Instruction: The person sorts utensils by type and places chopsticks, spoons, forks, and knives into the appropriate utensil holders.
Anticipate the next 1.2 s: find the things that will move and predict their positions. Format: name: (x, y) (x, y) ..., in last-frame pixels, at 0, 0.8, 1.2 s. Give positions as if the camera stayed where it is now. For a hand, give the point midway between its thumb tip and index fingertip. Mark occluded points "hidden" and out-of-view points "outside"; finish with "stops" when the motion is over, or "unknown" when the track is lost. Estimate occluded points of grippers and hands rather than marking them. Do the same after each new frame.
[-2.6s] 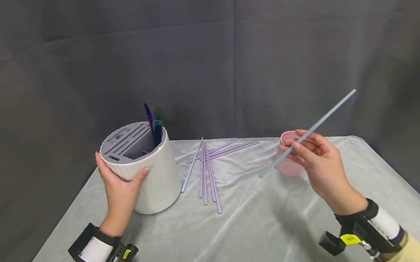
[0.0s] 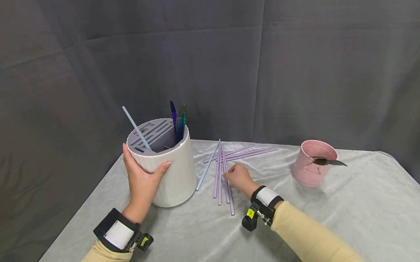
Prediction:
lilac chopstick: (228, 181) (230, 182) (236, 171)
right hand: (226, 173) (229, 172) (233, 162)

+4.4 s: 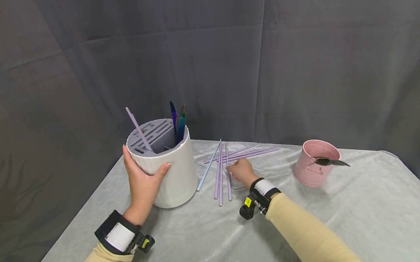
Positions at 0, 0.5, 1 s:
lilac chopstick: (228, 172) (229, 172) (236, 166)

